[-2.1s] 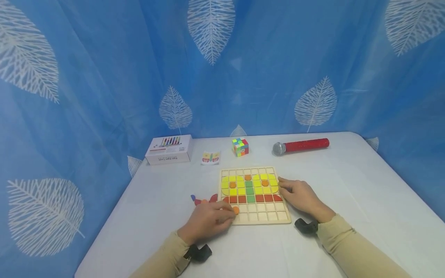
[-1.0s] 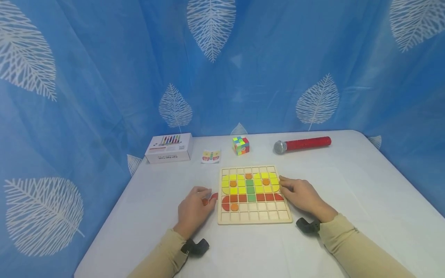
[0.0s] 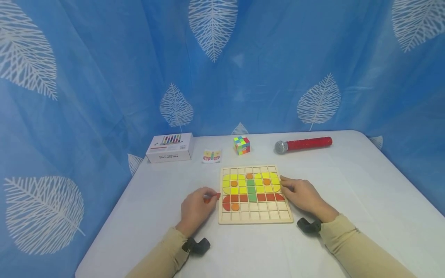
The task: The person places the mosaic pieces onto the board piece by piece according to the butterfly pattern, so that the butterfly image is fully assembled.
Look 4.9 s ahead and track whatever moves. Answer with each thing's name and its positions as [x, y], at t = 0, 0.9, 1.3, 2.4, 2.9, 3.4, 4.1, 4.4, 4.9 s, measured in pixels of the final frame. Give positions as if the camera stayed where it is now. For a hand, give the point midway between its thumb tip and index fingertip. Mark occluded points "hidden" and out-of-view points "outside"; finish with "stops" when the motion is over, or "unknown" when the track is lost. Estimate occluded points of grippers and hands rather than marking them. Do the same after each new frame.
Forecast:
red quarter-circle mosaic piece: [217, 196] [247, 206] [246, 207] hidden [243, 206] stops
blue semicircle mosaic piece: [194, 196] [194, 196] [194, 196] [194, 196] [194, 194] [193, 193] [193, 192] [215, 192] hidden
left hand: [218, 198] [249, 209] [251, 215] [244, 210] [192, 198] [192, 197] [193, 196] [217, 198] [256, 209]

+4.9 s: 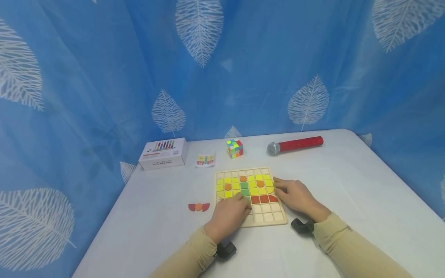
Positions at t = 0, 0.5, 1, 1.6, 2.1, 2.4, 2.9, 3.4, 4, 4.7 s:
red quarter-circle mosaic piece: [192, 207] [192, 207] [192, 207] [192, 206] [192, 206] [192, 205] [194, 202] [238, 209] [255, 208] [260, 208]
left hand: [250, 211] [251, 209] [251, 209] [197, 202] [194, 210] [194, 210] [199, 206] [241, 213] [261, 213] [260, 222]

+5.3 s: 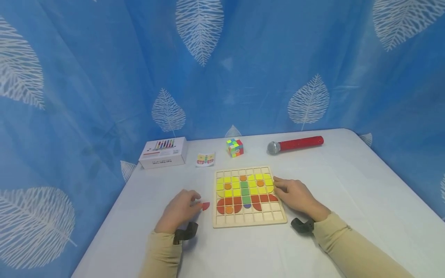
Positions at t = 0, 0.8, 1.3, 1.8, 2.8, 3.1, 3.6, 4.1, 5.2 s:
orange round mosaic piece: [200, 206] [201, 205] [227, 201] [241, 203] [268, 207] [267, 207] [266, 206] [266, 206] hidden
left hand: [203, 205] [202, 209] [237, 204] [269, 209] [268, 224] [263, 216] [204, 204] [211, 208] unknown

